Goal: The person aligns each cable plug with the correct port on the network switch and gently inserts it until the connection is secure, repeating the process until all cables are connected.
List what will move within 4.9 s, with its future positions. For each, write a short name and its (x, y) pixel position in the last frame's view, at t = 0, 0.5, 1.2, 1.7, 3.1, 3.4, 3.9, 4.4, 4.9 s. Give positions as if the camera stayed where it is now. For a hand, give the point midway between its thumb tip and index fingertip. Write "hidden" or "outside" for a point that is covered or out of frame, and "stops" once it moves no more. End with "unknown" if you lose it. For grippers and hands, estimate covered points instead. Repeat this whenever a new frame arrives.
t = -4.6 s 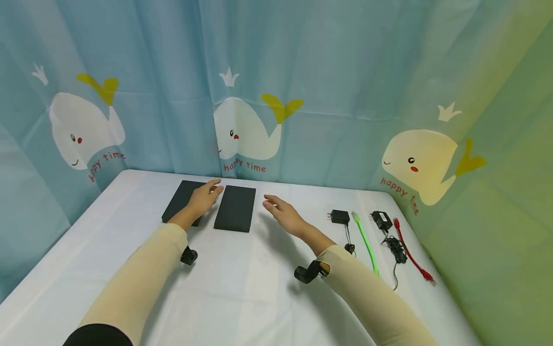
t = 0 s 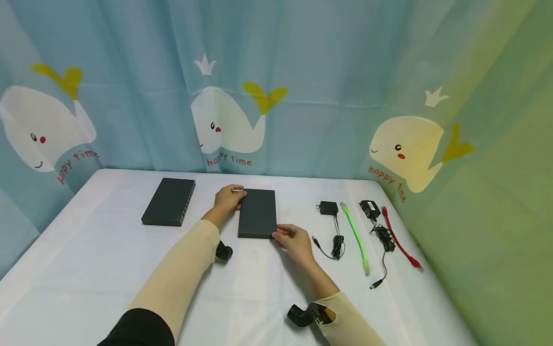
left hand: (255, 189) (253, 191) (243, 196) (242, 198) (250, 190) (247, 192) (243, 196) (243, 200) (244, 201)
right hand: (285, 231) (286, 229) (291, 215) (295, 214) (287, 218) (288, 216) (291, 209) (292, 203) (293, 202)

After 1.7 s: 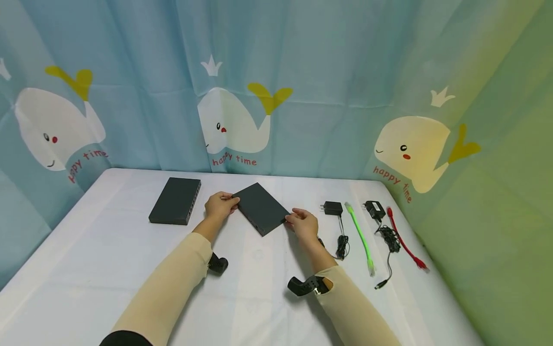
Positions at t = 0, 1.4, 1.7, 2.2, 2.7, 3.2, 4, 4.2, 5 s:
left hand: (247, 198) (255, 189) (251, 191) (248, 195) (248, 199) stops
right hand: (300, 213) (292, 218) (293, 215) (295, 208) (297, 202) (297, 202) (304, 218) (314, 221) (331, 239)

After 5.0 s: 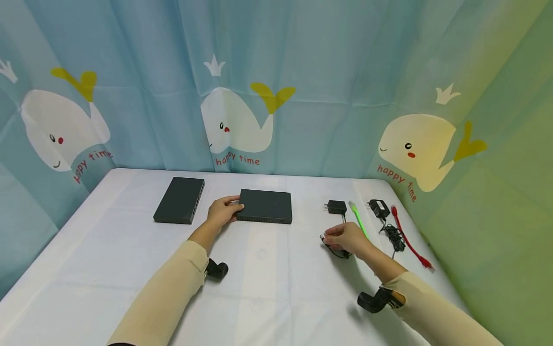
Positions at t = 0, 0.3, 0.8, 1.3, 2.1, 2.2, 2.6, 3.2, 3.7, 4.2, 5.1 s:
right hand: (335, 239) (334, 242) (334, 243) (329, 240) (314, 235) (313, 235) (308, 235) (301, 233) (297, 232) (294, 230) (293, 229)

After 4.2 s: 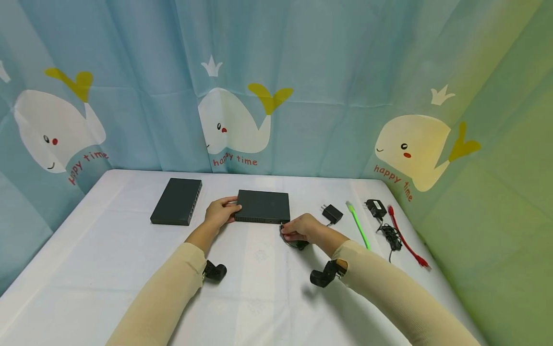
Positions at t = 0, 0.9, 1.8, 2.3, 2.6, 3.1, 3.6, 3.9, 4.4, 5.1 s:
right hand: (292, 230) (291, 230) (295, 223) (294, 223) (294, 224) (294, 223) (294, 223) (297, 221) (330, 203) (347, 215)

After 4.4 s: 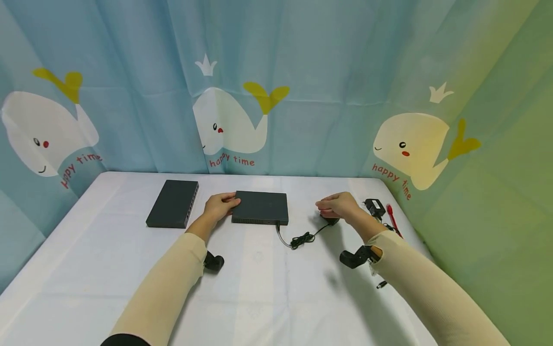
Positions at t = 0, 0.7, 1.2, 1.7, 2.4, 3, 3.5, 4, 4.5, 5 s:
black power adapter with cable: (329, 219) (330, 215) (329, 215) (329, 216) (325, 214) (315, 211) (304, 206) (293, 203) (286, 205) (282, 205)
right hand: (329, 204) (346, 215) (344, 216) (344, 217) (340, 213) (330, 208) (321, 203) (309, 202) (302, 201) (299, 202)

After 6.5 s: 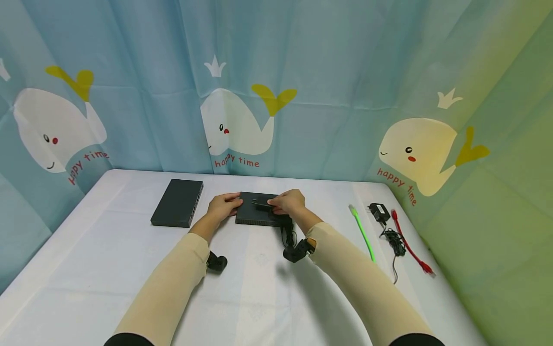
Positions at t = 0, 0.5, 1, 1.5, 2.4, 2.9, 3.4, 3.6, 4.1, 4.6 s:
right hand: (281, 202) (281, 200) (287, 196) (300, 201) (299, 202) (302, 207) (303, 216) (308, 212) (297, 199) (294, 203)

